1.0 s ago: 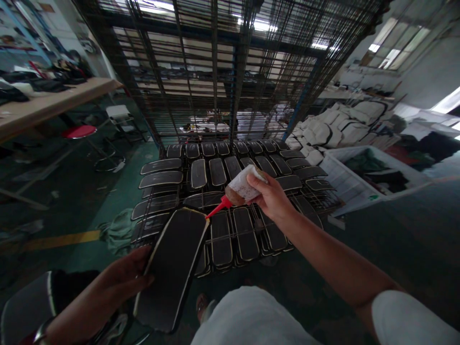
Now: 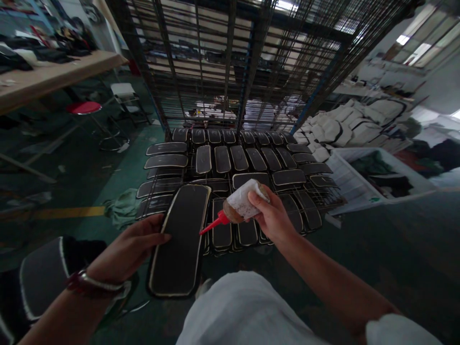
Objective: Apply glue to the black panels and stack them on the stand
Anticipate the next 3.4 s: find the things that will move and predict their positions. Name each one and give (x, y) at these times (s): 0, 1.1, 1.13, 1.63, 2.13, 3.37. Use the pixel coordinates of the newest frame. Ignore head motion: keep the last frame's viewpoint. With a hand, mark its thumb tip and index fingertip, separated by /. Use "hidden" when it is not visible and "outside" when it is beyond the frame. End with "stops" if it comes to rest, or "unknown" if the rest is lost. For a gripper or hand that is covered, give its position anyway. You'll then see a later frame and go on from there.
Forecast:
glue bottle with red nozzle: (243, 202) (233, 219) (233, 213) (230, 196) (237, 205) (324, 218)
black panel with white edging: (180, 240) (178, 222) (180, 222) (200, 231) (198, 225) hidden
left hand: (177, 238)/(180, 220) (172, 228)/(170, 216) (174, 228)/(173, 216) (196, 233)/(194, 219) (192, 230)/(189, 217) unknown
right hand: (249, 193)/(249, 191) (242, 203)/(237, 210) (242, 199)/(237, 205) (235, 187)/(236, 184) (242, 192)/(241, 190) (329, 218)/(322, 212)

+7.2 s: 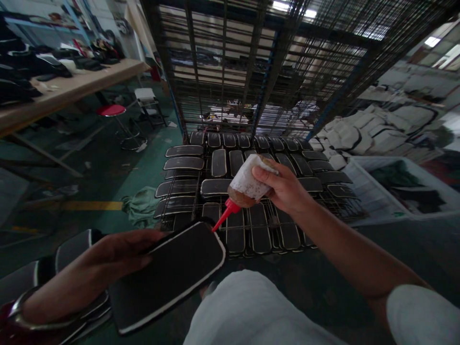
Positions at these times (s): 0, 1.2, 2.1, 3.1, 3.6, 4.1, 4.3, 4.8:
glue bottle with red nozzle: (250, 182) (238, 199) (223, 225) (233, 205) (208, 238) (206, 237) (219, 236) (223, 234)
black panel with white edging: hidden (168, 263) (155, 246) (156, 233) (165, 230) (174, 227) (182, 237) (173, 251)
right hand: (252, 170)/(252, 172) (245, 185)/(244, 188) (226, 217)/(228, 205) (241, 200)/(244, 192) (220, 220)/(211, 223) (217, 219)/(207, 224) (224, 216)/(216, 222) (226, 213)/(221, 218)

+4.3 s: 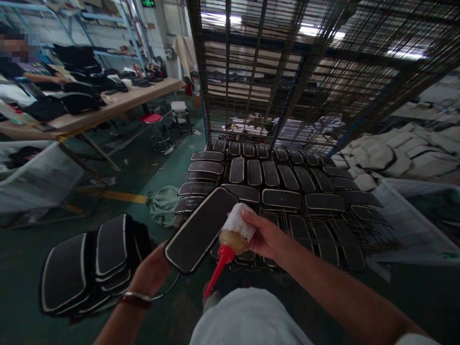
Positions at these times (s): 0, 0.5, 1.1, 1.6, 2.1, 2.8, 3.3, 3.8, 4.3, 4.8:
glue bottle with red nozzle: (236, 231) (241, 229) (262, 188) (260, 189) (258, 192) (247, 216) (242, 230) (245, 229) (240, 210) (236, 213)
black panel with white edging: (201, 230) (196, 238) (189, 253) (191, 246) (192, 242) (190, 247) (188, 244) (181, 237) (200, 243) (206, 245)
left hand: (177, 246)/(177, 237) (191, 243)/(196, 215) (175, 267)/(187, 231) (187, 248)/(193, 231) (189, 243)/(195, 226) (192, 240)/(194, 224) (187, 236)/(191, 222) (174, 234)/(177, 224) (194, 241)/(196, 228) (200, 246)/(202, 231)
right hand: (243, 213)/(235, 219) (246, 210)/(239, 216) (266, 180)/(265, 174) (267, 179)/(265, 182) (265, 182)/(264, 186) (251, 206)/(253, 206) (247, 222)/(248, 213) (252, 221)/(252, 216) (245, 199)/(244, 202) (233, 203)/(236, 200)

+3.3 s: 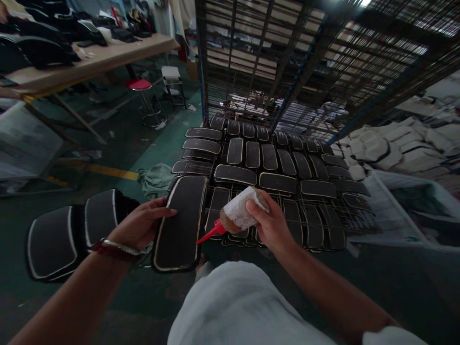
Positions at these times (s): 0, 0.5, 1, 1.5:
glue bottle with red nozzle: (241, 211) (244, 210) (239, 190) (234, 193)
black panel with white edging: (182, 222) (174, 215) (194, 222) (201, 224)
left hand: (180, 215)/(184, 201) (166, 212)/(169, 202) (188, 220)/(190, 206) (194, 225)/(196, 209)
right hand: (247, 203)/(247, 194) (252, 202)/(251, 197) (245, 180)/(243, 183) (233, 183)/(234, 180)

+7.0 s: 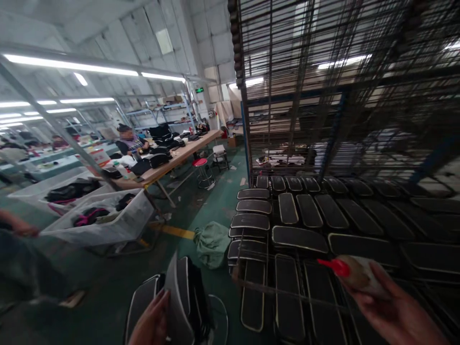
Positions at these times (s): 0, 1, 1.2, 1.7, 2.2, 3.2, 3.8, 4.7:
glue bottle with red nozzle: (361, 275) (397, 229) (395, 231) (385, 236) (399, 246) (370, 253) (355, 276) (354, 263)
black panel with white edging: (176, 297) (306, 331) (307, 336) (306, 343) (300, 330) (289, 308) (277, 298) (257, 268)
left hand: (185, 304)/(181, 284) (297, 313)/(301, 298) (297, 317)/(301, 298) (298, 322)/(303, 303) unknown
right hand: (363, 271)/(357, 264) (414, 217)/(392, 215) (407, 218)/(387, 216) (394, 224)/(379, 220) (406, 234)/(391, 230) (382, 240)/(369, 240) (361, 268)/(350, 255) (368, 256)/(359, 248)

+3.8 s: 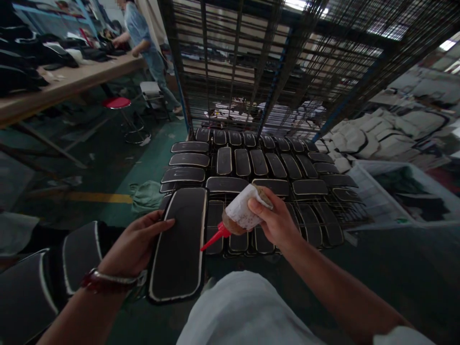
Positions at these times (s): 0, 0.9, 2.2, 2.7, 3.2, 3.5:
glue bottle with red nozzle: (244, 210) (248, 200) (203, 220) (229, 205) (235, 205) (227, 215)
black panel with white edging: (179, 243) (171, 221) hidden (206, 184) (197, 196) (182, 220)
left hand: (179, 227)/(176, 216) (155, 224)/(158, 210) unknown
right hand: (249, 203)/(247, 194) (257, 192)/(256, 188) (215, 206)/(196, 214) (242, 190)/(230, 194) (245, 190)/(233, 194) (230, 196)/(220, 201)

